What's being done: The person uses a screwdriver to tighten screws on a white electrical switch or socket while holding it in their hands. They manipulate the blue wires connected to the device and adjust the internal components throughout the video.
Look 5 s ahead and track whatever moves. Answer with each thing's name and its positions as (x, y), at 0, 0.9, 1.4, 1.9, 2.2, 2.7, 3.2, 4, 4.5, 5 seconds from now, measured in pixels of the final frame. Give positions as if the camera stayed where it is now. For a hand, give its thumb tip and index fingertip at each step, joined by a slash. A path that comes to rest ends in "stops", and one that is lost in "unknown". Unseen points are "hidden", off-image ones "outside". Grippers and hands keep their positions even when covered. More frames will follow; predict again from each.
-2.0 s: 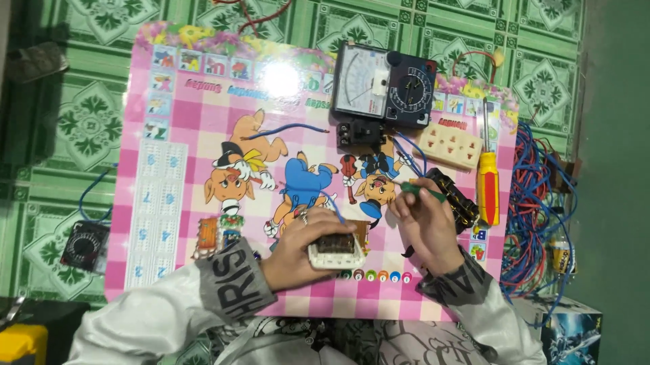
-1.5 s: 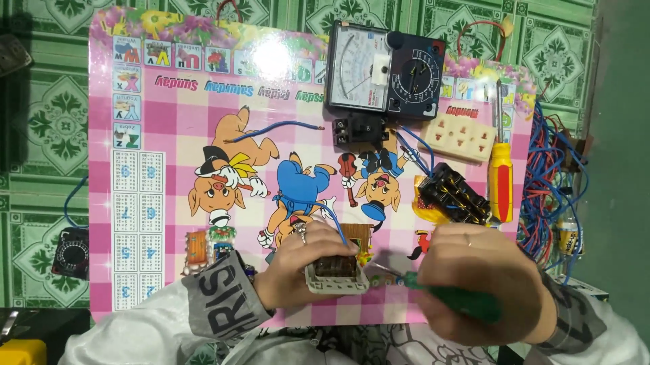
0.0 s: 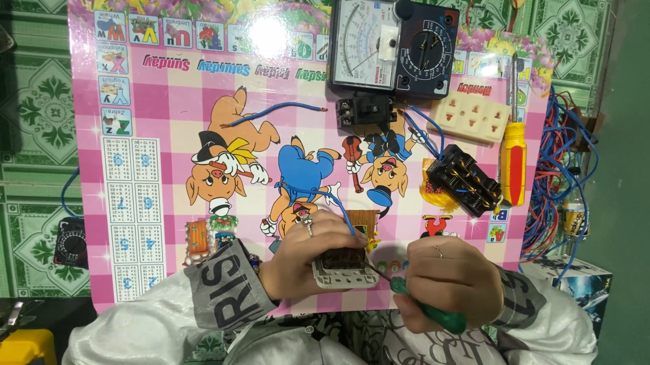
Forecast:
white electrical socket with blue wire: (344, 268) (344, 268) (350, 279) (344, 267) stops
green-handled screwdriver: (411, 295) (402, 302) (403, 302) (412, 293) (409, 302) (409, 293) (404, 310) (405, 303) (406, 301) (410, 286)
right hand: (401, 299)/(409, 285) (375, 314)/(393, 291) (373, 309)/(396, 290) (378, 304)/(409, 280) (381, 313)/(399, 287) (373, 302)/(381, 282) (403, 333)/(380, 288) (390, 338)/(413, 301) (400, 328)/(413, 296) (407, 305)/(415, 285)

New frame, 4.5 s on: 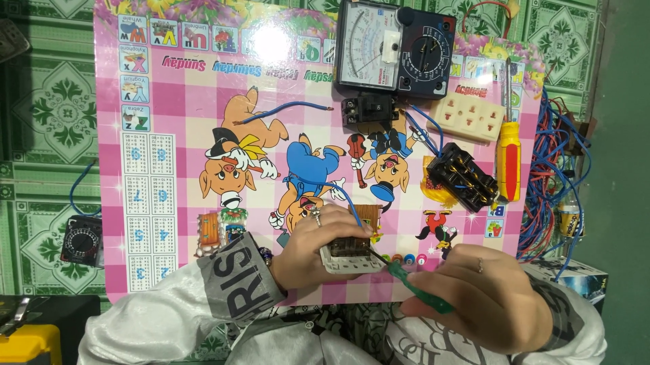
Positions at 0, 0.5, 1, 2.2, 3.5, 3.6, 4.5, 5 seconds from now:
green-handled screwdriver: (408, 283) (412, 275) (412, 270) (410, 284) (410, 284) (410, 284) (409, 279) (406, 281)
right hand: (403, 309)/(415, 277) (409, 292)/(416, 274) (410, 285)/(414, 272) (412, 308)/(421, 287) (413, 308)/(420, 286) (412, 308)/(420, 287) (411, 300)/(414, 281) (399, 305)/(410, 280)

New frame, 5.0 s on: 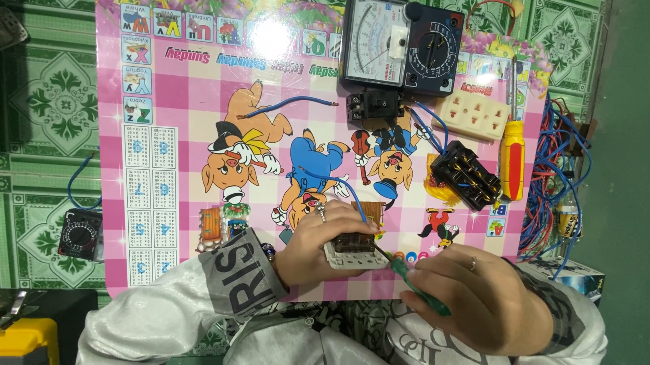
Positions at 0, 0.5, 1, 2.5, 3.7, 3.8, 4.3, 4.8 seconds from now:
green-handled screwdriver: (410, 279) (411, 277) (413, 277) (410, 276) (415, 271) (415, 266) (417, 276) hidden
right hand: (403, 302)/(415, 277) (393, 286)/(416, 270) (408, 296)/(412, 275) (403, 290)/(410, 271) (408, 277)/(418, 266) (408, 271)/(419, 261) (413, 282)/(419, 271) (551, 247)/(600, 207)

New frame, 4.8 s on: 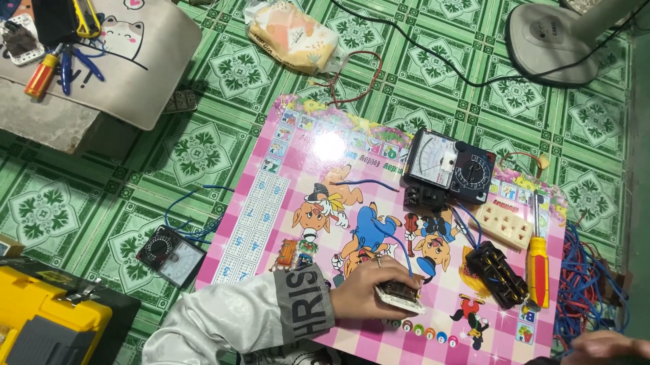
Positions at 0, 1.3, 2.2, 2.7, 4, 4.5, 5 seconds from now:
green-handled screwdriver: hidden (521, 317) (515, 303) (428, 265) (496, 327) (460, 331) (454, 332)
right hand: outside/(624, 335) (534, 324)/(513, 307) (500, 298)/(486, 300) (411, 263)/(407, 269) (482, 338)/(481, 297) (466, 343)/(460, 330) (449, 340)/(459, 328)

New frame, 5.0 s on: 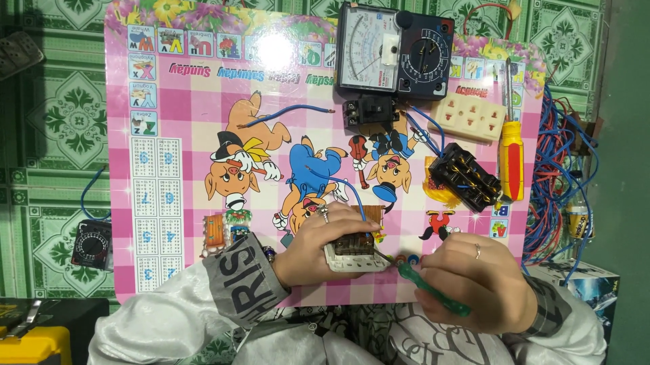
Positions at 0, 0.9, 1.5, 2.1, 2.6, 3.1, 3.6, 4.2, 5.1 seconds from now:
green-handled screwdriver: (419, 282) (418, 285) (410, 287) (412, 283) (404, 282) (406, 283) (403, 283) (395, 270) (413, 272)
right hand: (415, 291)/(425, 275) (422, 301)/(424, 285) (391, 300)/(418, 282) (401, 295)/(413, 273) (415, 316)/(406, 292) (420, 317)/(410, 295) (413, 307)/(408, 294) (425, 323)/(405, 295) (446, 315)/(444, 298)

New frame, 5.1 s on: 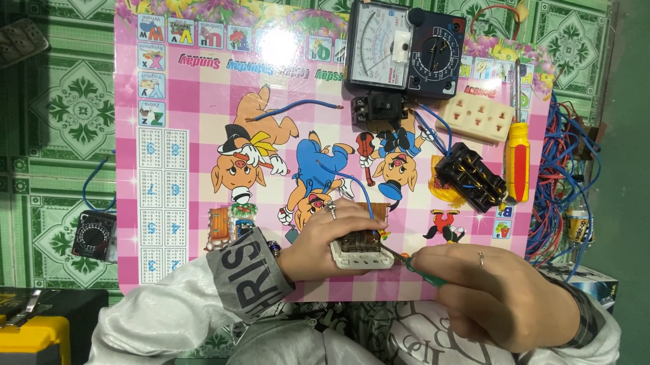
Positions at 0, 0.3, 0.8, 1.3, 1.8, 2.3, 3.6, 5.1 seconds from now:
green-handled screwdriver: (418, 269) (416, 269) (402, 278) (408, 278) (399, 282) (405, 283) (409, 289) (402, 285)
right hand: (451, 312)/(449, 296) (440, 311)/(448, 296) (409, 317)/(417, 301) (407, 301)/(406, 281) (439, 332)/(397, 292) (409, 312)/(415, 281) (424, 325)/(445, 319) (419, 325)/(428, 323)

